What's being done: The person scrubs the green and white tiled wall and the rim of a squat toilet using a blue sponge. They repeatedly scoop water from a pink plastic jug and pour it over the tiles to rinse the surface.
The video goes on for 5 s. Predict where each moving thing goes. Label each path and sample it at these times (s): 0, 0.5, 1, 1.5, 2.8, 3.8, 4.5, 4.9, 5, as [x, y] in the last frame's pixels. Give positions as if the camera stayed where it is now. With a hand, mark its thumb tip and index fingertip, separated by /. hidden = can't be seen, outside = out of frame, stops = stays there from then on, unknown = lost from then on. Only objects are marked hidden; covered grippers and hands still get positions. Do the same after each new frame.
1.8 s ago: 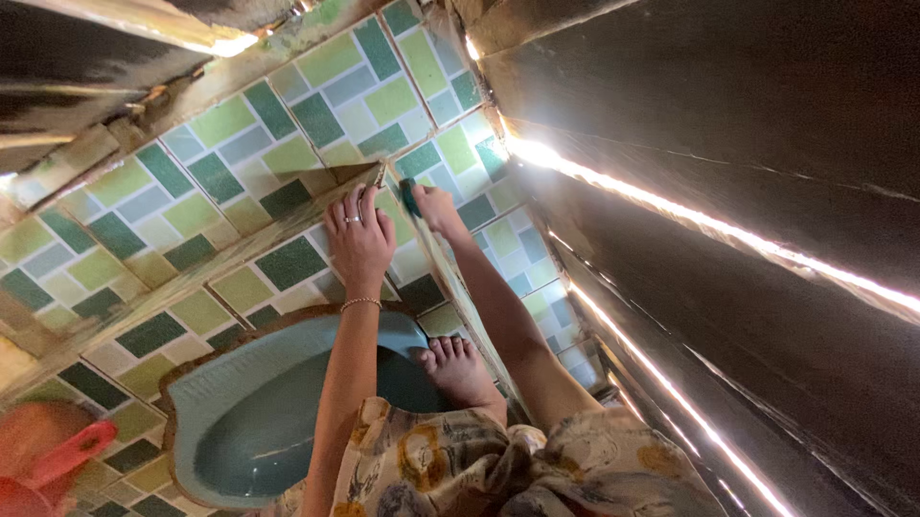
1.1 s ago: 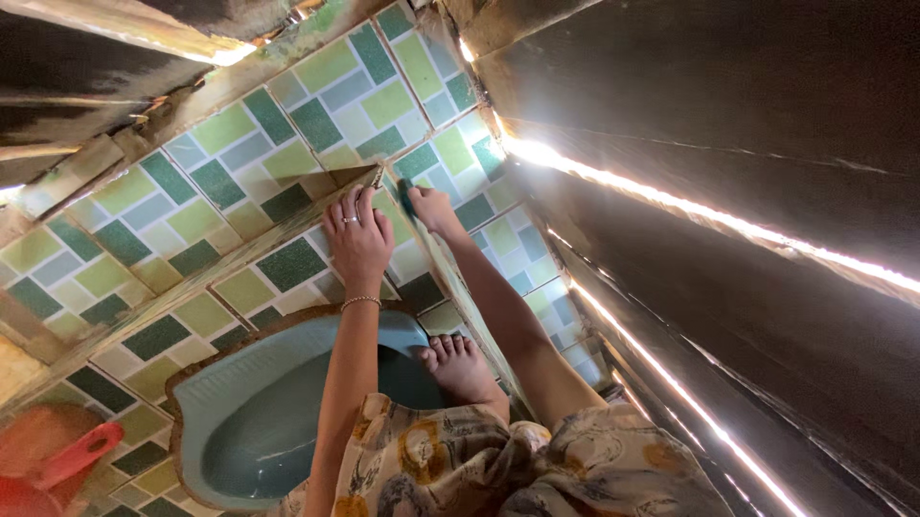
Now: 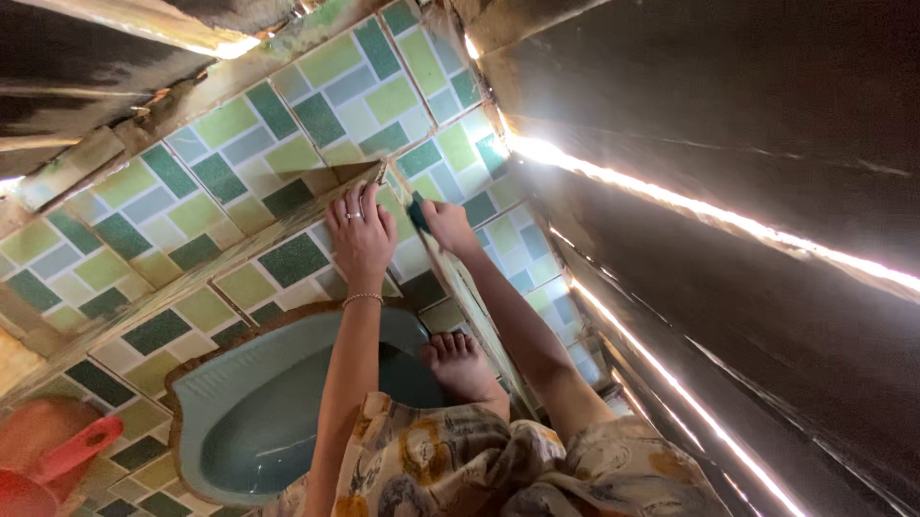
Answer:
blue scrub brush: [418, 214] [427, 235] [423, 221] [419, 211] [423, 216] [431, 243] [441, 258] [427, 223] [435, 243]
right hand: [427, 204]/[425, 218] [436, 232]/[434, 231] [425, 212]/[428, 211] [423, 202]/[423, 205] [423, 205]/[423, 212] [437, 243]/[434, 234] [448, 255]/[446, 243] [433, 217]/[431, 221] [438, 233]/[436, 240]

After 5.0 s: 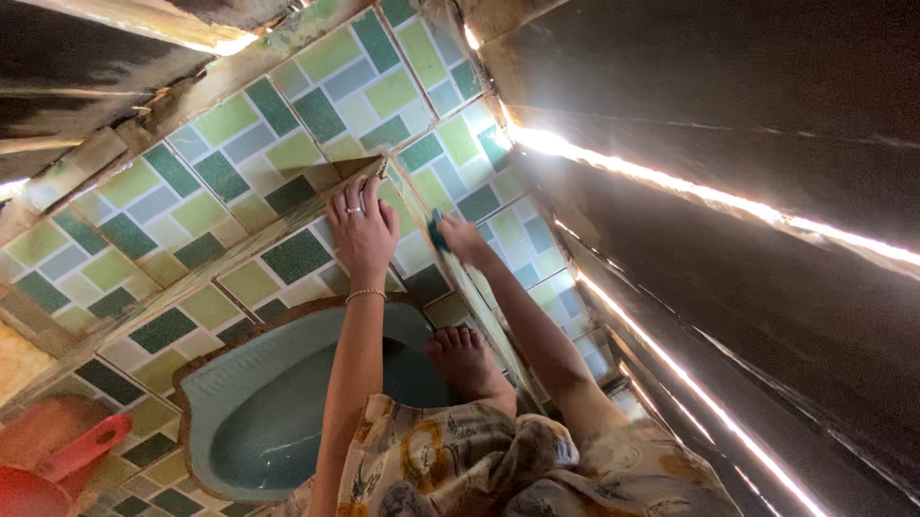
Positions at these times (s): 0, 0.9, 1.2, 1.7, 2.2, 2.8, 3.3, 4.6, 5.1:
blue scrub brush: [438, 231] [442, 245] [438, 224] [436, 225] [446, 252] [448, 258] [444, 251] [452, 256] [443, 233]
right hand: [441, 221]/[440, 228] [450, 238]/[448, 240] [443, 214]/[440, 212] [437, 220]/[433, 210] [456, 256]/[452, 254] [457, 264]/[455, 239] [451, 249]/[451, 232] [456, 253]/[455, 236] [447, 230]/[446, 228]

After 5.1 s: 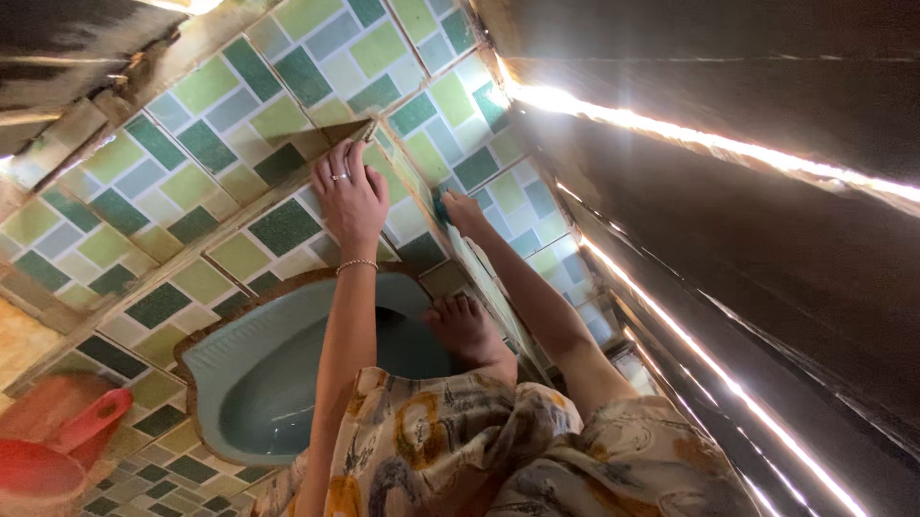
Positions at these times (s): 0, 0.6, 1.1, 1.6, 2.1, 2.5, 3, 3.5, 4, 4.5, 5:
blue scrub brush: [441, 207] [443, 215] [452, 228] [462, 247] [454, 232] [444, 208] [452, 230] [403, 157] [457, 219] [421, 164] [438, 163]
left hand: [366, 167]/[355, 143] [366, 172]/[357, 147] [367, 168]/[357, 142] [370, 165]/[361, 141] [367, 163]/[358, 138] [365, 158]/[356, 134] [368, 160]/[360, 135] [365, 163]/[356, 138] [370, 162]/[361, 136] [368, 160]/[355, 130] [331, 157]/[310, 120]
right hand: [446, 204]/[444, 202] [444, 207]/[447, 206] [456, 222]/[453, 216] [465, 253]/[461, 239] [453, 227]/[453, 217] [447, 196]/[447, 187] [461, 220]/[462, 211] [403, 138]/[404, 147] [454, 215]/[453, 203] [422, 157]/[420, 140] [468, 148]/[446, 169]

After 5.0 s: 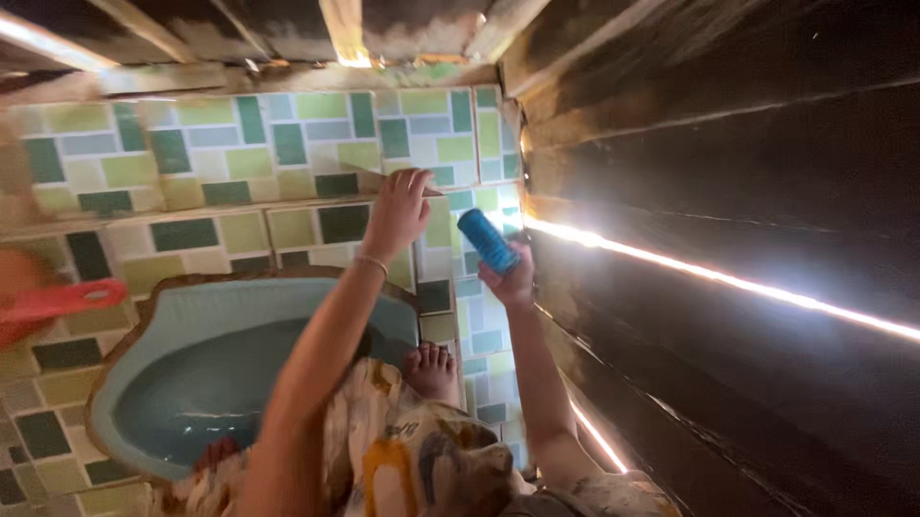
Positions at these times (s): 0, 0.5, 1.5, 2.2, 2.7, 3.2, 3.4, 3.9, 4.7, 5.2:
blue scrub brush: [487, 241] [145, 220] outside [199, 90] [352, 167] [482, 231] [528, 255] [449, 345] [485, 359] [453, 243]
left hand: [427, 202]/[430, 172] outside outside [97, 249]/[96, 223] [289, 238]/[292, 221] [364, 266]/[368, 247] [393, 275]/[397, 265] [406, 274]/[420, 262] [390, 255]/[404, 244] [379, 260]/[396, 245]
right hand: [514, 241]/[492, 248] [175, 222]/[141, 201] outside [239, 108]/[200, 90] unknown

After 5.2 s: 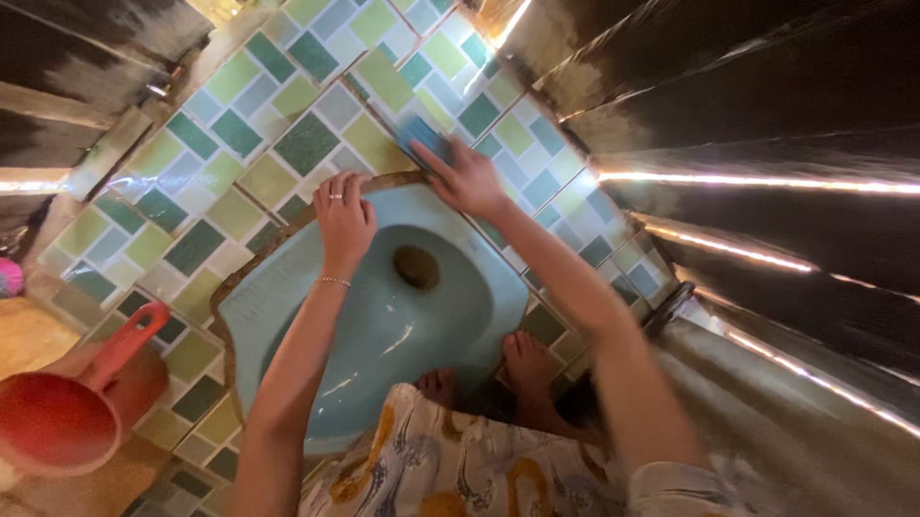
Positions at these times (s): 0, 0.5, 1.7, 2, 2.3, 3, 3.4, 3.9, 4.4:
blue scrub brush: [424, 142] [435, 202] [529, 261] [414, 141] [517, 231] [496, 213] [445, 152] [544, 214] [574, 228]
left hand: [359, 201]/[363, 178] [354, 198]/[356, 176] [388, 192]/[395, 172] [388, 196]/[396, 175] [390, 194]/[397, 174] [388, 199]/[397, 179] [395, 199]/[405, 179] [420, 189]/[431, 169] [462, 181]/[476, 164]
right hand: [436, 185]/[422, 151] [449, 233]/[428, 213] [529, 283]/[513, 262] [428, 185]/[414, 150] [517, 252]/[503, 229] [502, 242]/[489, 220] [450, 194]/[437, 157] [542, 241]/[527, 220] [573, 263]/[577, 217]

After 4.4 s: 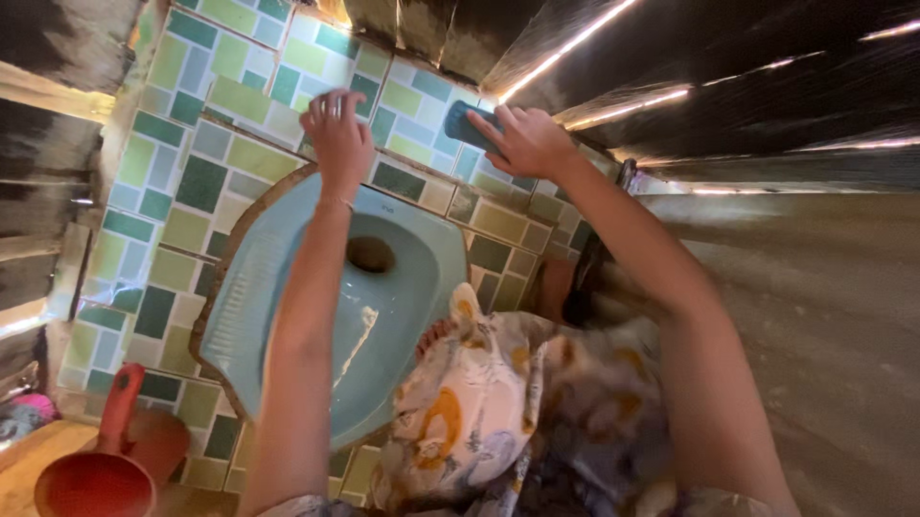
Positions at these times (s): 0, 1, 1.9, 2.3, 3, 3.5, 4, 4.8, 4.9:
blue scrub brush: [471, 125] [416, 81] [388, 130] [436, 58] [438, 70] [394, 46] [437, 77] [412, 63] [421, 70]
right hand: [487, 159]/[468, 113] [430, 115]/[412, 90] [411, 147]/[382, 136] [450, 94]/[432, 63] [455, 107]/[433, 74] [407, 85]/[387, 50] [456, 111]/[435, 85] [433, 105]/[408, 72] [443, 108]/[419, 75]

